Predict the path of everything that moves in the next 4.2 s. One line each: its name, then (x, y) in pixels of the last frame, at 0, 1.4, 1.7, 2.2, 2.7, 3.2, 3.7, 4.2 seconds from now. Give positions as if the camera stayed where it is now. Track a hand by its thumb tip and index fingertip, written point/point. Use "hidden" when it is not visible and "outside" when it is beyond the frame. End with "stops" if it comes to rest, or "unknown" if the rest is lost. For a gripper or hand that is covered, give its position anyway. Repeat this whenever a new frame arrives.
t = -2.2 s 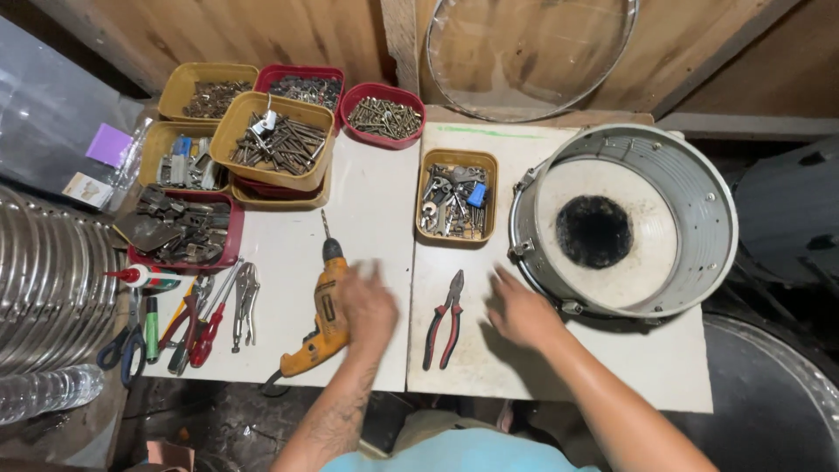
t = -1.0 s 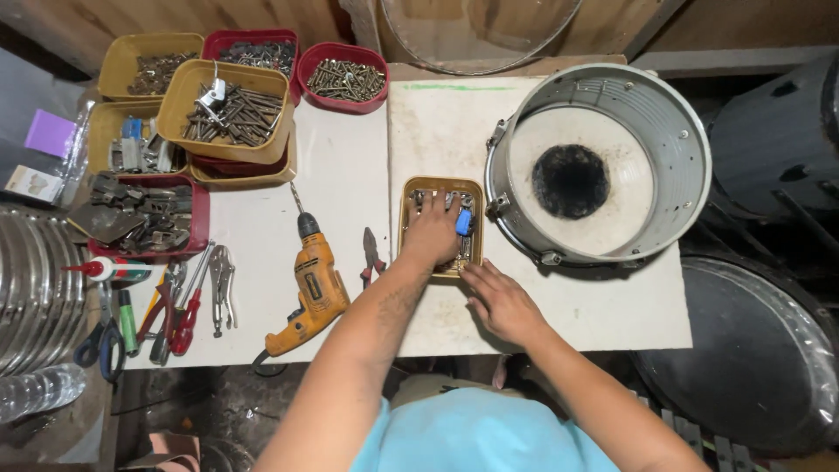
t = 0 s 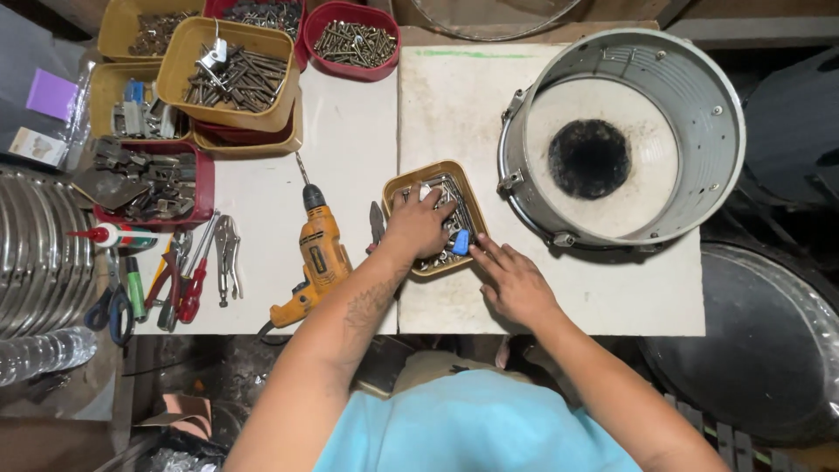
left hand: (445, 234)/(452, 206) (429, 252)/(423, 240) (441, 239)/(442, 208) (423, 268)/(422, 247) (430, 207)/(430, 211) (436, 239)/(457, 216) (439, 244)/(450, 210) (434, 240)/(435, 213)

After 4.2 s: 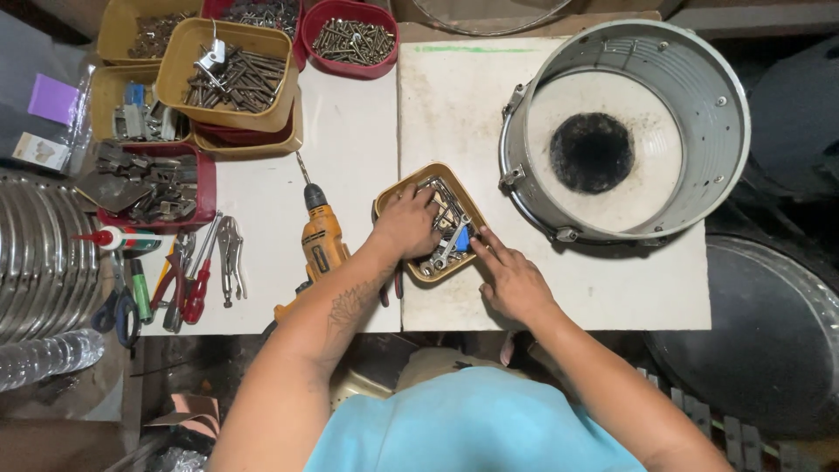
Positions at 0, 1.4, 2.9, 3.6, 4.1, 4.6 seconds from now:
left hand: (437, 238)/(437, 211) (433, 239)/(439, 221) (447, 206)/(447, 203) (463, 240)/(448, 226) (462, 249)/(447, 240) (461, 254)/(443, 239)
right hand: (486, 291)/(474, 241) (486, 290)/(474, 240) (486, 290)/(475, 241) (488, 256)/(489, 219) (481, 265)/(478, 233) (473, 265)/(466, 236)

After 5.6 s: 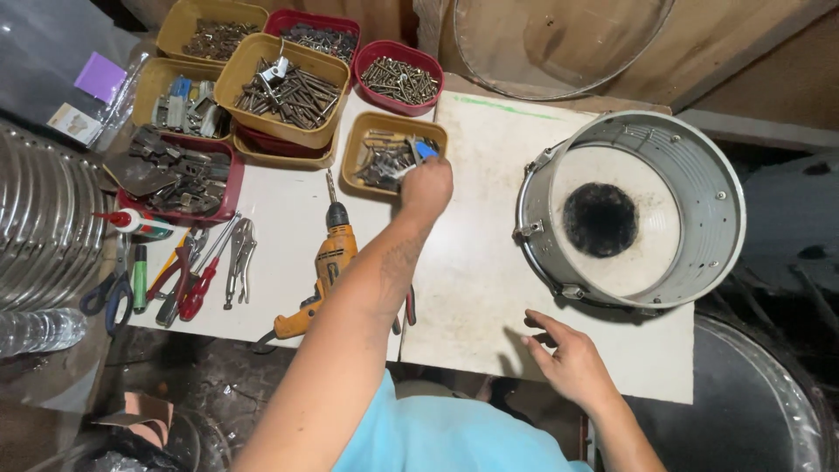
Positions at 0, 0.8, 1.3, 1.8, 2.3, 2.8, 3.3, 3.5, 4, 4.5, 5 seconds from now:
yellow tub of wrenches and bits with a blue piece: (393, 157) (391, 140) stops
red and black combination pliers: (408, 299) (408, 299) (408, 299) (339, 265) (281, 237) stops
orange electric drill: (330, 269) (330, 269) (335, 282) (303, 355) (313, 352) (342, 333) (321, 309) (328, 298) (325, 287) (326, 284) (330, 281)
silver twist drill bit: (330, 186) (330, 186) (335, 190) (304, 259) (373, 269) hidden hidden hidden hidden hidden hidden
left hand: (439, 175)/(440, 173) (447, 270)/(434, 250) (363, 272)/(317, 247) (333, 360)/(284, 326) (349, 367)/(326, 317) (367, 350)/(366, 302) (298, 299)/(300, 287) (321, 289)/(301, 272) (282, 273)/(271, 269) (202, 284)/(198, 278) (189, 293)/(178, 288)
right hand: (526, 341)/(528, 314) (474, 322)/(473, 312) (437, 326)/(441, 312) (357, 290)/(368, 273) (389, 284)/(384, 248) (410, 328)/(390, 290) (366, 322)/(378, 294) (363, 315)/(381, 292) (371, 305)/(389, 283) (389, 303)/(399, 286) (394, 300)/(400, 281)

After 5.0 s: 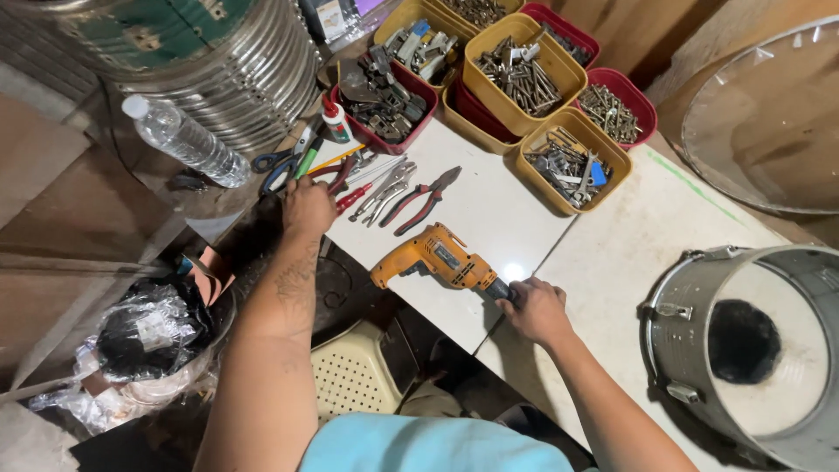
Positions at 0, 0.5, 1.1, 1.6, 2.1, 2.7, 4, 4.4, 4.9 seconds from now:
dark red handled slip-joint pliers: (338, 172) (306, 173) (453, 340) (462, 350) (470, 331) (480, 319) stops
green utility knife: (308, 157) (296, 145) stops
left hand: (332, 199)/(324, 190) (301, 211)/(293, 207) (463, 384)/(455, 369) (459, 389)/(473, 358) (472, 362)/(483, 332) (486, 337)/(487, 326) (518, 347)/(467, 323) (495, 352)/(463, 323) (504, 352)/(472, 324)
right hand: (500, 303)/(509, 289) (517, 298)/(524, 284) (450, 349)/(447, 348) (512, 328)/(513, 311) (502, 308)/(507, 291) (503, 314)/(508, 294) (468, 328)/(468, 338) (513, 319)/(519, 298) (501, 313)/(503, 296)

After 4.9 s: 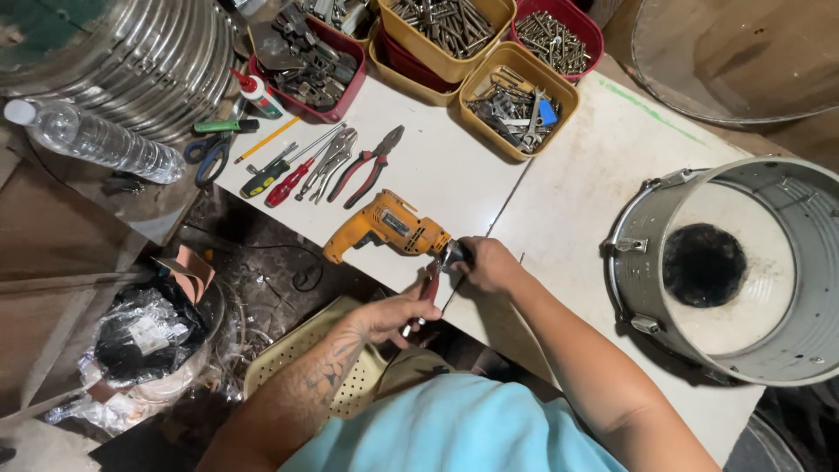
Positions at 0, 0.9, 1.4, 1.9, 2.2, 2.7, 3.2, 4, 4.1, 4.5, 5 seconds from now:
dark red handled slip-joint pliers: (430, 282) (425, 279) (419, 275) (419, 268) (417, 269) (414, 272) (406, 274) (414, 276) stops
left hand: (448, 308)/(427, 284) (435, 302)/(431, 277) (422, 293)/(430, 282) (425, 288)/(430, 282) (430, 275)/(422, 287) (432, 263)/(423, 278) (421, 264)/(413, 277) (421, 283)/(415, 294) (424, 285)/(417, 297) (433, 273)/(423, 289) (426, 271)/(422, 281)
right hand: (459, 269)/(461, 252) (445, 273)/(454, 264) (440, 281)/(446, 276) (454, 267)/(458, 265) (448, 271)/(453, 269) (457, 260)/(463, 249) (454, 244)/(446, 267) (440, 284)/(448, 284) (441, 284)/(449, 282) (459, 274)/(466, 263) (452, 263)/(462, 258)

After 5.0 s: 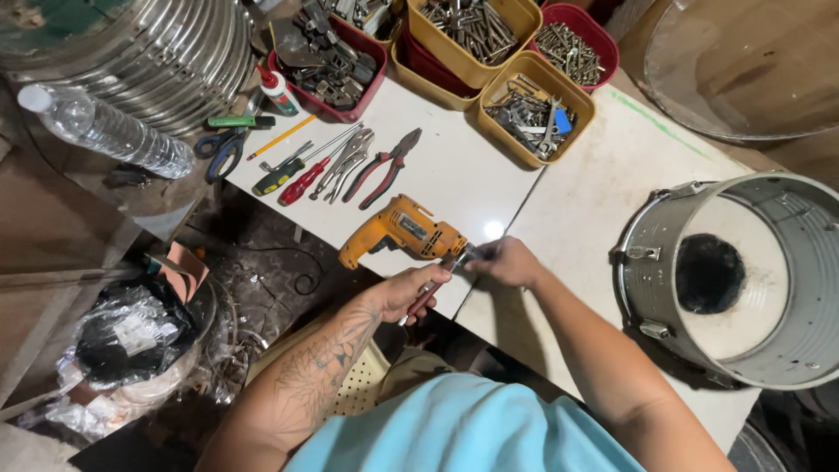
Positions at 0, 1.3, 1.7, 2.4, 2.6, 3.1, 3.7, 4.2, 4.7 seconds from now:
orange electric drill: (408, 228) (408, 224) (414, 227) (403, 246) (402, 249) (409, 254) (408, 260) (408, 260) (455, 259)
dark red handled slip-joint pliers: (434, 285) (316, 179) (336, 174) stops
thin dark drill bit: (533, 270) (533, 270) (533, 270) (533, 270) (533, 270) (538, 258) (553, 236) (566, 216) hidden
silver twist drill bit: hidden (494, 255) (501, 260) (561, 245) (551, 256) (537, 261) (513, 214) (522, 177) (522, 177)
left hand: (449, 274)/(439, 284) (328, 194)/(324, 192) (447, 252)/(457, 211) (454, 261)/(456, 236) (456, 251)/(450, 226) (459, 239)/(447, 216) (454, 247)/(441, 224) (454, 247)/(441, 222) (484, 258)/(481, 225)
right hand: (468, 266)/(476, 262) (488, 261)/(490, 251) (505, 267)/(507, 253) (570, 252)/(568, 251) (551, 261)/(556, 259) (541, 267)/(547, 262) (508, 218)/(512, 224) (559, 216)/(558, 206) (475, 245)/(507, 234)

